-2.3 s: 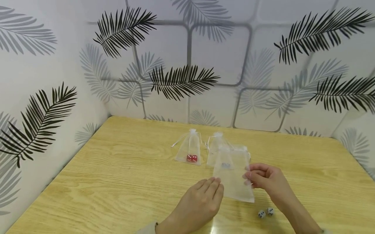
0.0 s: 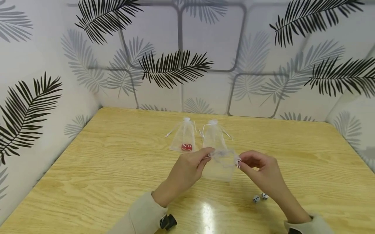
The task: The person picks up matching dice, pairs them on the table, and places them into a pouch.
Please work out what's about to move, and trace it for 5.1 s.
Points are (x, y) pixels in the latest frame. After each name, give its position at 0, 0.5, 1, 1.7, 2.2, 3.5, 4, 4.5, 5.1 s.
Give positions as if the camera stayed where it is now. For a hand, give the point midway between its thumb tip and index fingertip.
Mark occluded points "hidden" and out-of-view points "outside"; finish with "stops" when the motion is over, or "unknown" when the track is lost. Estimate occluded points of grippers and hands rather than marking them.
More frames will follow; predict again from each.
white die: (257, 199) (257, 199) (257, 199) (257, 199) (257, 199) (256, 193) (255, 170) (237, 172) (231, 176)
left hand: (212, 152) (219, 155) (217, 160) (215, 159) (215, 159) (218, 162) (219, 164) (222, 168) (225, 171)
right hand: (235, 158) (234, 159) (235, 160) (235, 162) (246, 186) (251, 189) (250, 167) (235, 170) (229, 173)

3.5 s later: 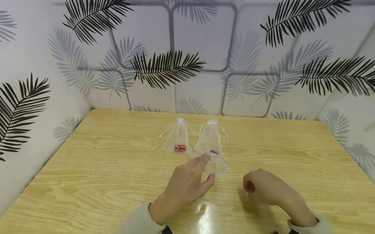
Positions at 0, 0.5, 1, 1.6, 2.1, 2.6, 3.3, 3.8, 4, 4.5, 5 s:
sheer white drawstring pouch: (214, 164) (216, 165) (214, 167) (213, 169) (214, 168) (219, 171) stops
white die: (248, 192) (248, 169) (229, 173) (224, 177) (216, 174) hidden hidden hidden hidden hidden hidden
white die: (257, 195) (257, 195) (257, 195) (257, 195) (257, 195) (257, 195) (257, 195) (256, 195) (255, 194) (255, 194) (252, 184)
left hand: (210, 162) (212, 164) (215, 168) (217, 171) (217, 170) (216, 168) stops
right hand: (244, 188) (242, 167) (227, 171) (221, 173) (222, 174) (228, 170) (251, 185) (253, 189) (252, 188) (252, 189) (247, 179)

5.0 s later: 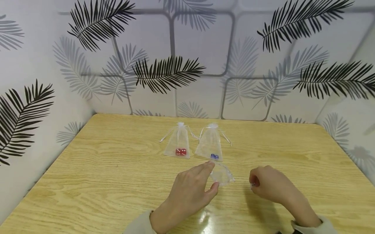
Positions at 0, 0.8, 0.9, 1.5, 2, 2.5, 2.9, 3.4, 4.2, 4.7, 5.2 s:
sheer white drawstring pouch: (220, 174) (219, 174) (219, 174) (218, 175) (218, 174) (218, 174) (219, 172) (220, 171) (219, 170) (218, 168) (216, 167)
white die: (252, 187) (233, 171) (231, 171) (223, 176) (220, 180) hidden hidden hidden hidden hidden hidden
left hand: (214, 170) (214, 170) (214, 170) (214, 171) (215, 171) (213, 170) (211, 168) (210, 166) (209, 164) (206, 162) (203, 158)
right hand: (247, 182) (231, 168) (229, 170) (220, 173) (221, 174) (221, 171) (225, 169) (225, 168) (228, 164) (232, 161) (233, 162)

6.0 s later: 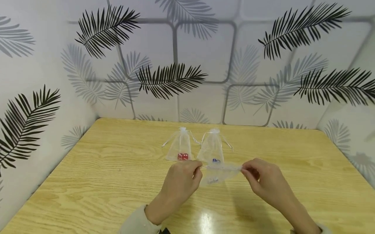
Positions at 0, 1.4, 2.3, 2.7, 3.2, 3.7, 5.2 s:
sheer white drawstring pouch: (218, 174) (216, 173) (219, 176) (232, 168) (248, 156) (248, 151) (245, 152)
left hand: (199, 165) (187, 156) (189, 157) (201, 152) (216, 144) (215, 136) (216, 144)
right hand: (238, 168) (251, 163) (261, 157) (273, 148) (286, 135) (277, 131) (261, 144)

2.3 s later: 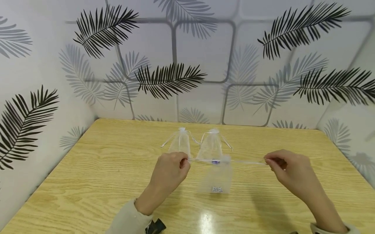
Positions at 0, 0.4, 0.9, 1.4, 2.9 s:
sheer white drawstring pouch: (218, 177) (232, 169) (248, 156) (247, 151) (244, 152)
left hand: (188, 158) (200, 152) (215, 145) (215, 137) (216, 144)
right hand: (261, 158) (273, 148) (285, 135) (276, 131) (261, 144)

